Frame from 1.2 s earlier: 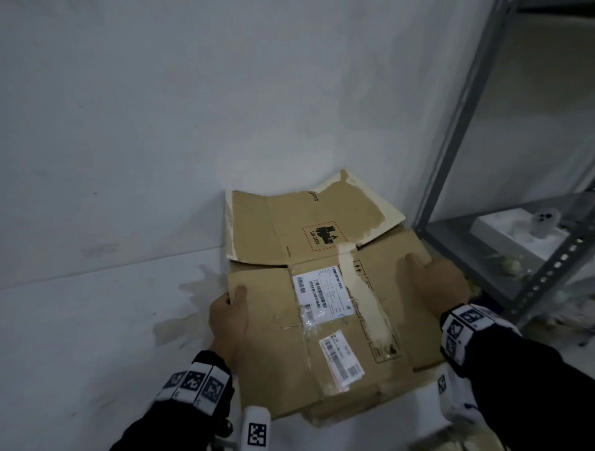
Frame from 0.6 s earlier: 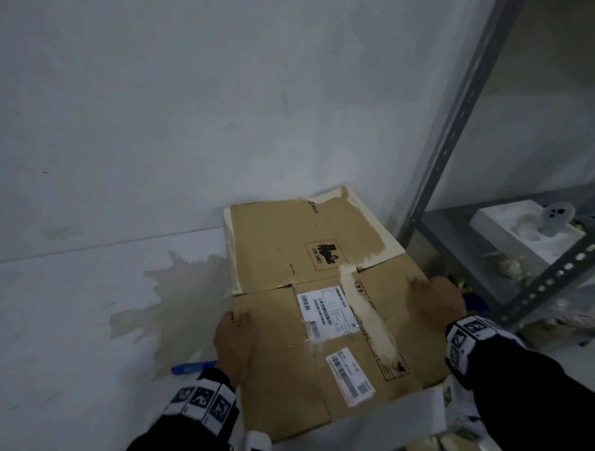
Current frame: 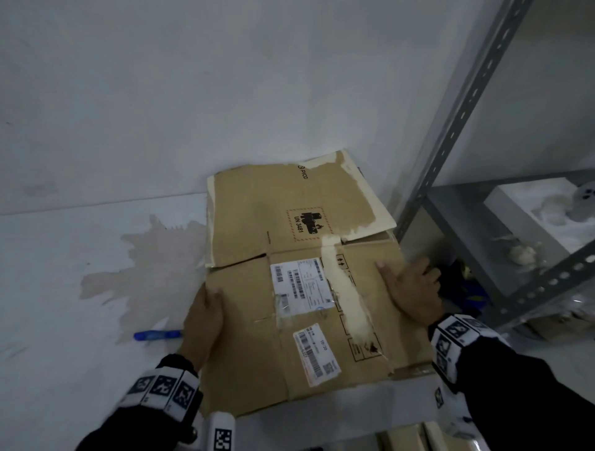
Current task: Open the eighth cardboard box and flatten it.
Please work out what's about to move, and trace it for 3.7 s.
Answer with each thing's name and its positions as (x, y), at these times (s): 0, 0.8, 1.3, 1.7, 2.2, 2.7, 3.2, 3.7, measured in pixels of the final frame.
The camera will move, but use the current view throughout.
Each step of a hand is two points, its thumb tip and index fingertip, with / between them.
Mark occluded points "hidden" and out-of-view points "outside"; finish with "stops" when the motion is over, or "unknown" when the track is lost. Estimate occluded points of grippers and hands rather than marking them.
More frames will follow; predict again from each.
flattened brown cardboard with shipping labels: (305, 281) (306, 284) (301, 276) (197, 273) outside outside outside outside
left hand: (215, 287)/(201, 277) (247, 286)/(240, 297) (225, 263)/(218, 277) (57, 269)/(73, 283) outside outside outside outside
right hand: (382, 261)/(419, 268) (379, 267)/(397, 278) (386, 258)/(409, 272) (300, 247)/(337, 255) outside outside outside outside

